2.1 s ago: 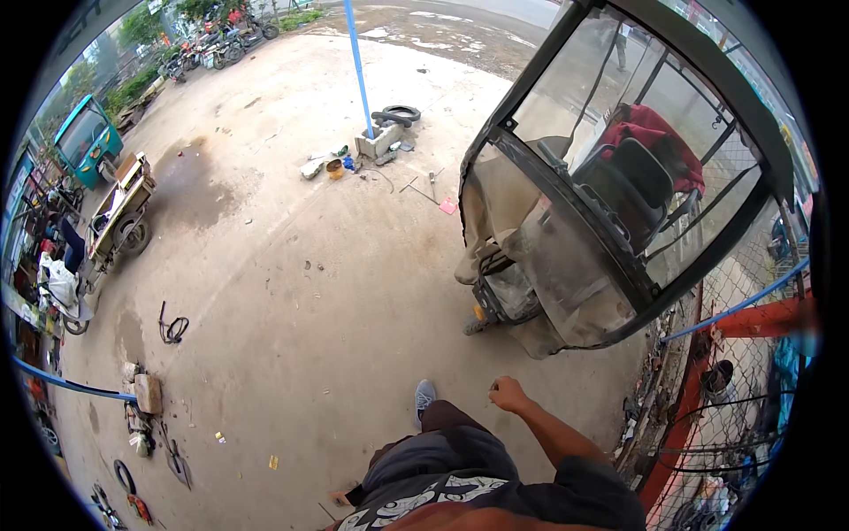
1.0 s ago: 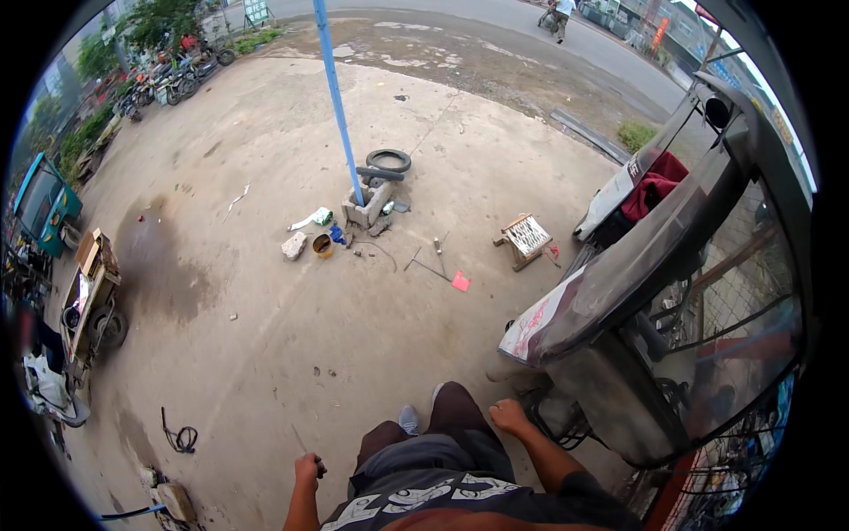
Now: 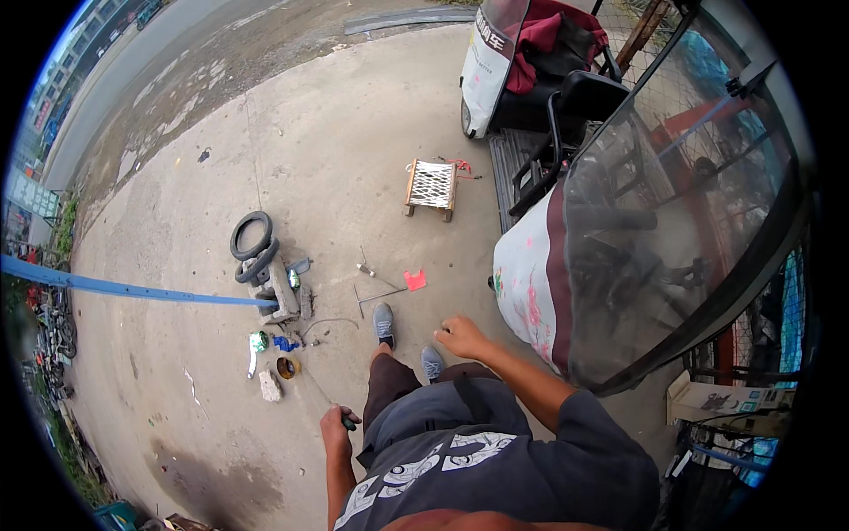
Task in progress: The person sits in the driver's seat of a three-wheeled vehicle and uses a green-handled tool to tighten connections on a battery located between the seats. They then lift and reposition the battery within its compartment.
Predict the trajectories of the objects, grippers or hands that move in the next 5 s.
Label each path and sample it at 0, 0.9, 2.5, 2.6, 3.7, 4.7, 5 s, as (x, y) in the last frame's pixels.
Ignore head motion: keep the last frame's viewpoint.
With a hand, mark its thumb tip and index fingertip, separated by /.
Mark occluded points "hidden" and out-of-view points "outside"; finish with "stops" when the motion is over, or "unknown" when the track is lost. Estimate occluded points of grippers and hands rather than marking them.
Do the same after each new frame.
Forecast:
green-handled T-shaped screwdriver: (341, 414) (380, 215) (584, 172) (583, 170) (575, 158) (578, 158) (609, 172)
left hand: (334, 404)/(349, 411) (379, 208)/(391, 216) (551, 127)/(554, 125) (550, 129)/(551, 126) (561, 122)/(556, 120) (557, 130)/(561, 135) (558, 156)/(557, 162)
right hand: (434, 333)/(447, 336) (383, 237)/(390, 221) (585, 166)/(587, 176) (581, 162)/(584, 171) (566, 151)/(568, 156) (570, 151)/(573, 158) (605, 169)/(606, 174)

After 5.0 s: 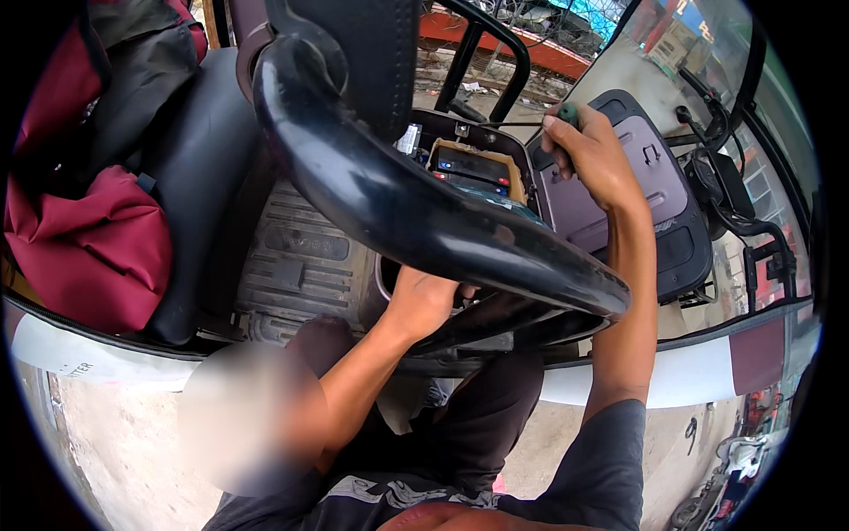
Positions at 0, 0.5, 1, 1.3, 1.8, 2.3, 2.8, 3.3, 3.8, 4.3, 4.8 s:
green-handled T-shaped screwdriver: (560, 117) hidden hidden hidden hidden hidden hidden (499, 77) (494, 75) (486, 69) (479, 71)
left hand: (470, 248)/(481, 258) (505, 278)/(512, 289) (498, 274)/(495, 299) (508, 285)/(503, 309) (513, 285)/(499, 303) (512, 283)/(500, 304) (505, 284)/(499, 311) (491, 293)/(494, 310) (483, 280)/(452, 308) (472, 268)/(446, 297) (470, 70)/(451, 54)
right hand: (546, 120)/(545, 125) (496, 62)/(506, 74) (476, 63)/(477, 54) (491, 66)/(485, 48) (478, 70)/(477, 56) (494, 72)/(495, 60) (513, 83)/(513, 71) (499, 85)/(502, 62) (493, 64)/(493, 56) (495, 60)/(486, 53) (494, 58)/(482, 61)

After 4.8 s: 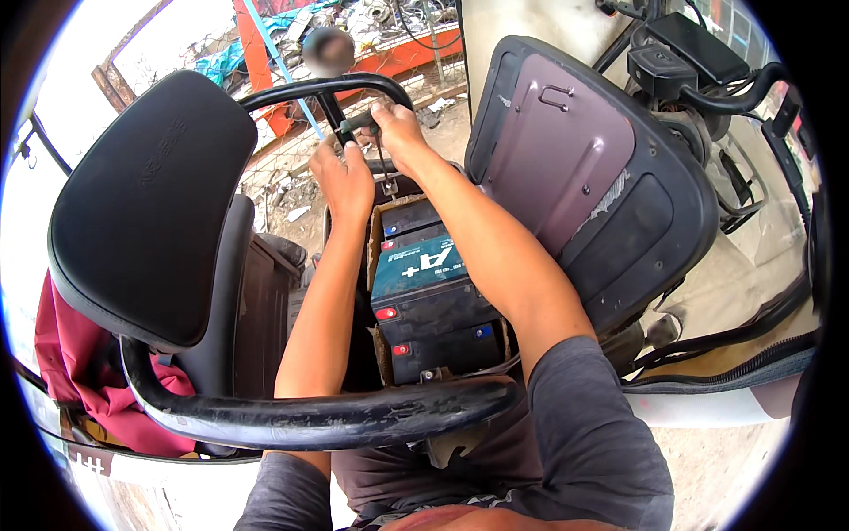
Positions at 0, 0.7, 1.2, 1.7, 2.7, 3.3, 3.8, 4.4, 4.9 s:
green-handled T-shaped screwdriver: (369, 125) (369, 122) (362, 126) (375, 120) (364, 128) (362, 129) (357, 129) (356, 132) (348, 123)
left hand: (343, 143)/(325, 137) (362, 151)/(358, 126) (361, 150)/(351, 129) (377, 157)/(370, 142) (353, 150)/(328, 137) (365, 153)/(350, 128) (348, 154)/(333, 132) (354, 156)/(343, 133) (343, 151)/(327, 131)
right hand: (373, 104)/(367, 113) (364, 107)/(368, 109) (365, 110)/(356, 119) (382, 100)/(381, 114) (362, 110)/(352, 125) (365, 105)/(369, 106) (366, 103)/(356, 124) (355, 113)/(365, 113) (357, 109)/(352, 126)

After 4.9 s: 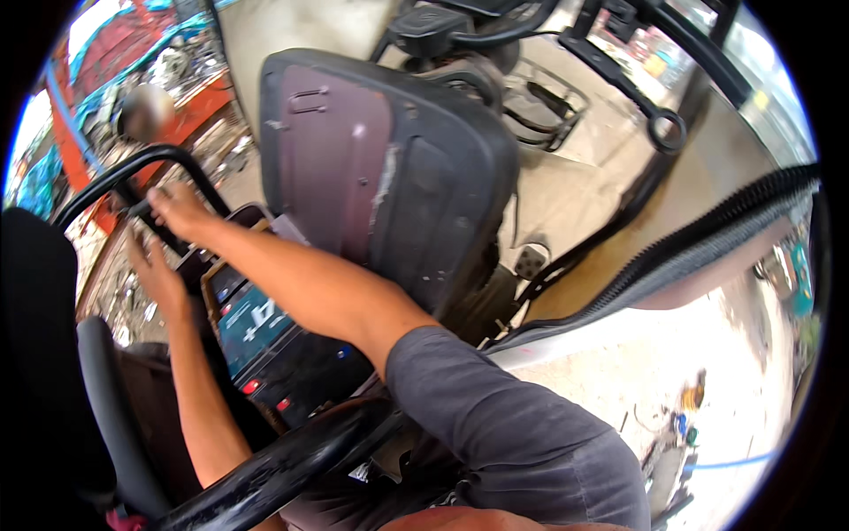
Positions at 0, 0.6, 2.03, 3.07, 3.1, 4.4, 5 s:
green-handled T-shaped screwdriver: (146, 208) (153, 207) (155, 199) (160, 205) (160, 205) (156, 205) (165, 201)
left hand: (150, 240)/(132, 225) (152, 241)/(133, 220) (157, 235)/(147, 213) (152, 238)/(134, 219) (154, 238)/(136, 218) (161, 235)/(147, 210) (153, 238)/(132, 219)
right hand: (149, 191)/(151, 210) (153, 189)/(168, 185) (150, 197)/(160, 178) (162, 178)/(159, 195) (164, 176)/(161, 191) (154, 188)/(150, 196) (161, 179)/(160, 193)

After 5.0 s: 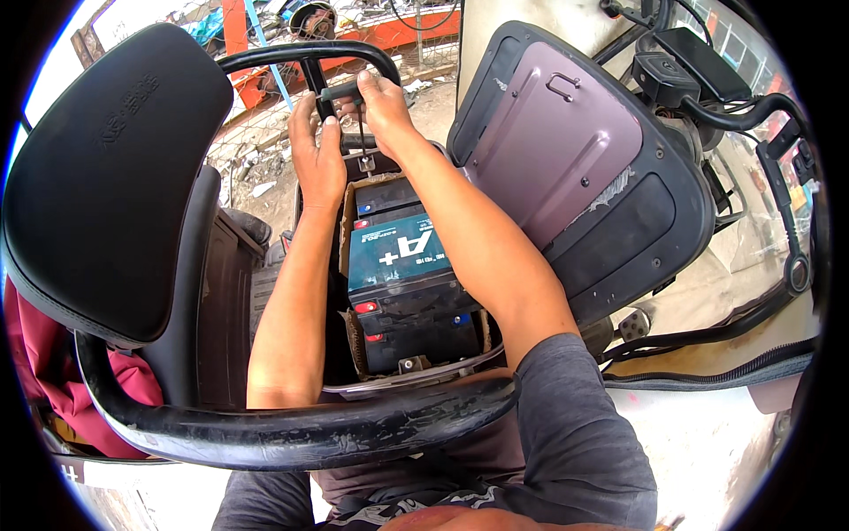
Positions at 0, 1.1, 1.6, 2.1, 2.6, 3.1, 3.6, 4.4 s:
green-handled T-shaped screwdriver: (353, 96) (346, 91) (345, 91) (344, 95) (360, 96) (350, 91) (341, 90) (337, 104)
left hand: (330, 121)/(312, 94) (345, 123)/(325, 97) (348, 122)/(334, 95) (332, 122)/(306, 96) (343, 125)/(320, 94) (347, 126)/(336, 94) (330, 128)/(314, 108) (336, 123)/(332, 97)
right hand: (358, 73)/(349, 85) (350, 84)/(340, 95) (341, 83)/(333, 90) (355, 75)/(338, 93) (361, 72)/(362, 81) (337, 97)/(335, 89) (349, 79)/(331, 94) (346, 84)/(331, 104)

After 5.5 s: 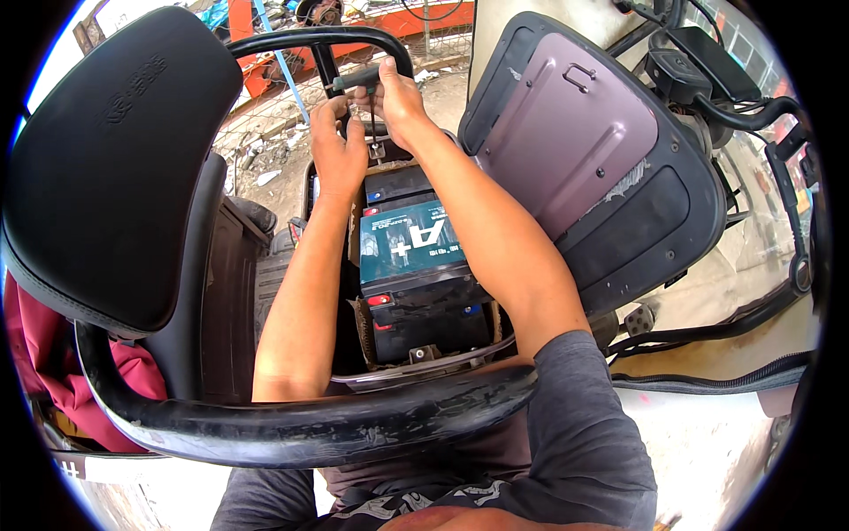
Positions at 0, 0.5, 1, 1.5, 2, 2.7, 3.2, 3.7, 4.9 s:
green-handled T-shaped screwdriver: (365, 84) (369, 86) (355, 93) (339, 90) (355, 86) (372, 79) (378, 81) (372, 79) (358, 81)
left hand: (356, 121)/(347, 100) (357, 127)/(352, 114) (362, 110)/(346, 94) (335, 104)/(326, 94) (350, 103)/(340, 87) (344, 122)/(338, 108) (362, 153)/(366, 153) (372, 179)/(379, 168) (366, 122)/(371, 128)
right hand: (389, 58)/(359, 78) (391, 58)/(364, 77) (372, 64)/(353, 86) (340, 103)/(344, 73) (346, 95)/(339, 96) (373, 64)/(357, 84) (381, 64)/(362, 81) (367, 62)/(355, 77) (360, 69)/(348, 87)

